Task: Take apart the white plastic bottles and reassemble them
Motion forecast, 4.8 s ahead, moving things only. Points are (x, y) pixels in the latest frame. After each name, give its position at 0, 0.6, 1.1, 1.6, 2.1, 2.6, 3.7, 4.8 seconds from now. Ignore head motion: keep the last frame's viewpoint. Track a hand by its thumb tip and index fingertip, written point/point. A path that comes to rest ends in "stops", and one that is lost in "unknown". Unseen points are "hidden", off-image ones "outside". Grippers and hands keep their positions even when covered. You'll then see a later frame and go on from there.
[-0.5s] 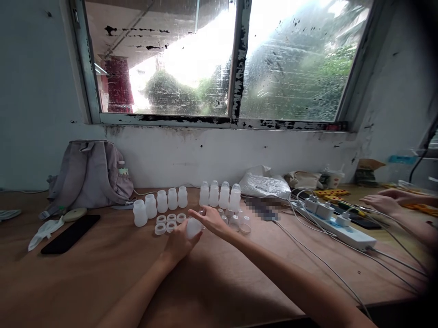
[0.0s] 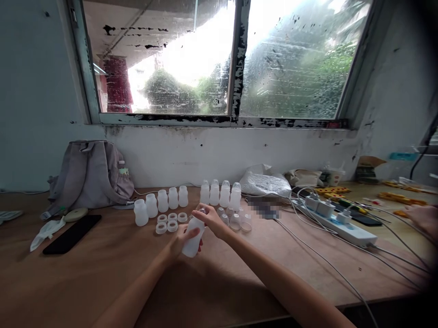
white plastic bottle body: (192, 240) (190, 237) (178, 216) (179, 213) (187, 203) (193, 195) stops
white screw ring: (198, 220) (198, 216) (197, 227) (193, 238) (194, 239) (193, 238) (186, 229) (180, 225)
clear silicone nipple: (197, 206) (201, 209) (197, 222) (193, 235) (194, 235) (193, 234) (191, 228) (187, 226)
left hand: (198, 226)/(201, 234) (196, 226)/(199, 235) (182, 213)/(182, 211) (186, 218)/(178, 204) (194, 236)/(193, 231) (194, 237)/(193, 232) (184, 225)/(189, 225) (174, 216)/(176, 211)
right hand: (193, 210)/(196, 215) (203, 203)/(202, 210) (197, 218)/(195, 220) (190, 210)/(189, 208) unknown

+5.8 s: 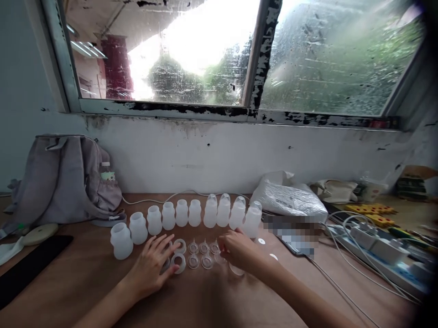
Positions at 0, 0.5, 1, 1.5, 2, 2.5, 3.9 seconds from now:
white plastic bottle body: (210, 215) (210, 215) (210, 215) (210, 215) (210, 215) (211, 216) (188, 294)
white screw ring: (211, 203) (211, 203) (211, 203) (211, 203) (211, 203) (213, 205) (215, 246)
clear silicone nipple: (207, 263) (219, 260) stops
clear dome cap: (212, 198) (212, 198) (212, 198) (212, 198) (212, 198) (213, 201) (225, 232)
left hand: (174, 266)/(182, 245) (174, 269)/(183, 243) (194, 286)/(196, 291) (185, 282)/(190, 285) (173, 275)/(174, 261) (172, 273)/(172, 249) (213, 263)/(229, 284)
right hand: (223, 251)/(223, 254) (225, 258)/(222, 257) (223, 254)/(221, 253) (225, 244)/(228, 245) (227, 226)/(220, 218) (213, 209)/(213, 200) (236, 236)/(224, 222)

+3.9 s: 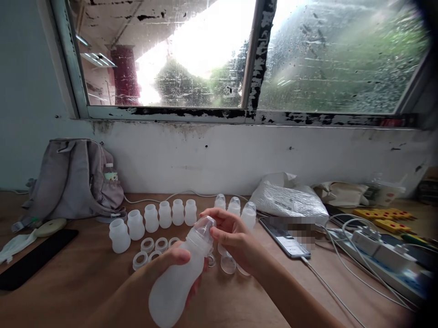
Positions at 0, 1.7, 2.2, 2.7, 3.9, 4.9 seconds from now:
white plastic bottle body: (174, 286) (174, 318) (174, 321) (175, 323) (176, 263) (168, 258)
white screw ring: (199, 241) (187, 313) (188, 315) (188, 316) (194, 258) (206, 252)
clear silicone nipple: (205, 228) (203, 310) (202, 311) (201, 311) (206, 254) (208, 247)
clear dome cap: (205, 227) (248, 276) (228, 279) (230, 285) stops
left hand: (189, 253)/(205, 274) (165, 312)/(169, 313) unknown
right hand: (210, 229)/(203, 217) (256, 298)/(245, 278) (237, 299)/(224, 266) (238, 290)/(227, 272) (202, 277)/(196, 250) (218, 242)/(216, 247)

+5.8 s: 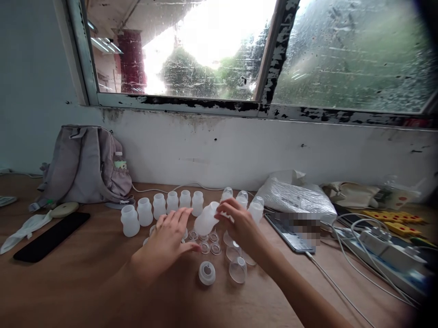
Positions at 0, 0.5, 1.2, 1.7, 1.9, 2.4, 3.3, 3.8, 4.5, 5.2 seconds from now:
white plastic bottle body: (206, 220) (209, 207) (212, 204) stops
white plastic bottle body: (226, 199) (226, 199) (226, 199) (226, 199) (226, 199) (226, 199) (226, 199) (226, 209) (209, 224) (173, 247)
white screw ring: (207, 273) (207, 273) (204, 278) (192, 301) (187, 307) (140, 262) (144, 262) stops
white screw ring: (227, 195) (227, 195) (227, 195) (227, 195) (227, 195) (227, 195) (227, 195) (228, 200) (213, 214) (180, 241)
clear silicone nipple: (207, 269) (207, 269) (208, 274) (200, 292) (195, 302) (193, 264) (195, 261) stops
clear dome cap: (228, 191) (228, 191) (228, 191) (228, 191) (228, 191) (228, 191) (228, 191) (229, 195) (221, 209) (260, 188)
left hand: (201, 245)/(196, 212) (192, 280)/(188, 257) (210, 292)/(208, 272) (197, 314)/(194, 291) (194, 327)/(191, 297) (141, 265)/(144, 247) (167, 255)/(169, 246) (214, 226)/(213, 228) (219, 231)/(210, 209) (178, 254)/(168, 247)
right hand: (219, 214)/(216, 217) (214, 200)/(212, 202) (205, 280)/(202, 271) (195, 305)/(202, 305) (200, 309)/(202, 303) (195, 266)/(189, 263) (210, 220)/(210, 216) (227, 202)/(229, 193) (219, 206)/(218, 201) (262, 187)/(258, 180)

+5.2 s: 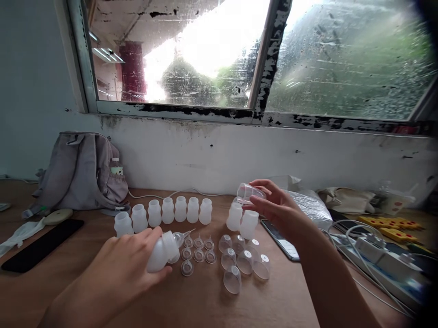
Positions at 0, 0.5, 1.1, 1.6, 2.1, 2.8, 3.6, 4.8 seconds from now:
white plastic bottle body: (157, 255) (162, 281) (179, 257) (188, 246) (168, 262) (185, 247) (185, 241) (177, 223)
white screw ring: (170, 248) (178, 275) (193, 252) (198, 241) (198, 245) (202, 243) (201, 236) (197, 293)
clear silicone nipple: (181, 238) (191, 270) (203, 249) (207, 236) (209, 239) (211, 241) (210, 232) (197, 288)
clear dome cap: (248, 194) (257, 278) (253, 280) (249, 283) stops
left hand: (167, 262)/(158, 255) (164, 293)/(175, 265) (180, 258)/(182, 242) (192, 247)/(186, 238) (194, 266)/(190, 246) (203, 264)/(198, 246) (202, 256)/(195, 238) (188, 230)/(184, 214)
right hand: (249, 193)/(247, 186) (260, 285)/(248, 268) (201, 250)/(201, 240) (200, 239)/(198, 237) (207, 246)/(201, 230) (208, 230)/(213, 240) (208, 231)/(211, 230) (200, 255)/(198, 253)

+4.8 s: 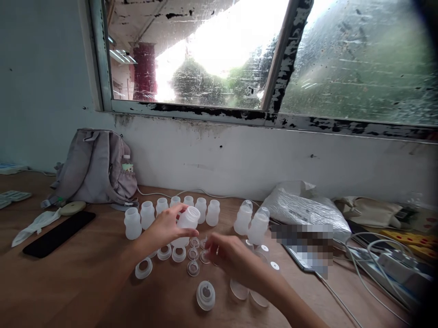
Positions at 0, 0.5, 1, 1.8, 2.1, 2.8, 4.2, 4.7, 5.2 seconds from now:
white plastic bottle body: (186, 222) (217, 222) (226, 216) stops
white screw ring: (205, 296) (205, 296) (204, 298) hidden hidden (178, 289) (161, 268) (161, 268) hidden
clear silicone nipple: (206, 291) (206, 291) (206, 292) hidden hidden (206, 284) (206, 272) stops
left hand: (198, 230)/(193, 214) (201, 250)/(201, 224) (203, 291)/(208, 269) (193, 309)/(189, 303) (194, 320)/(187, 310) (178, 298)/(181, 279) (168, 267)/(171, 256) (171, 269)/(172, 252) (174, 273)/(178, 266)
right hand: (209, 257)/(207, 255) (229, 221)/(226, 223) (235, 211)/(229, 211) unknown

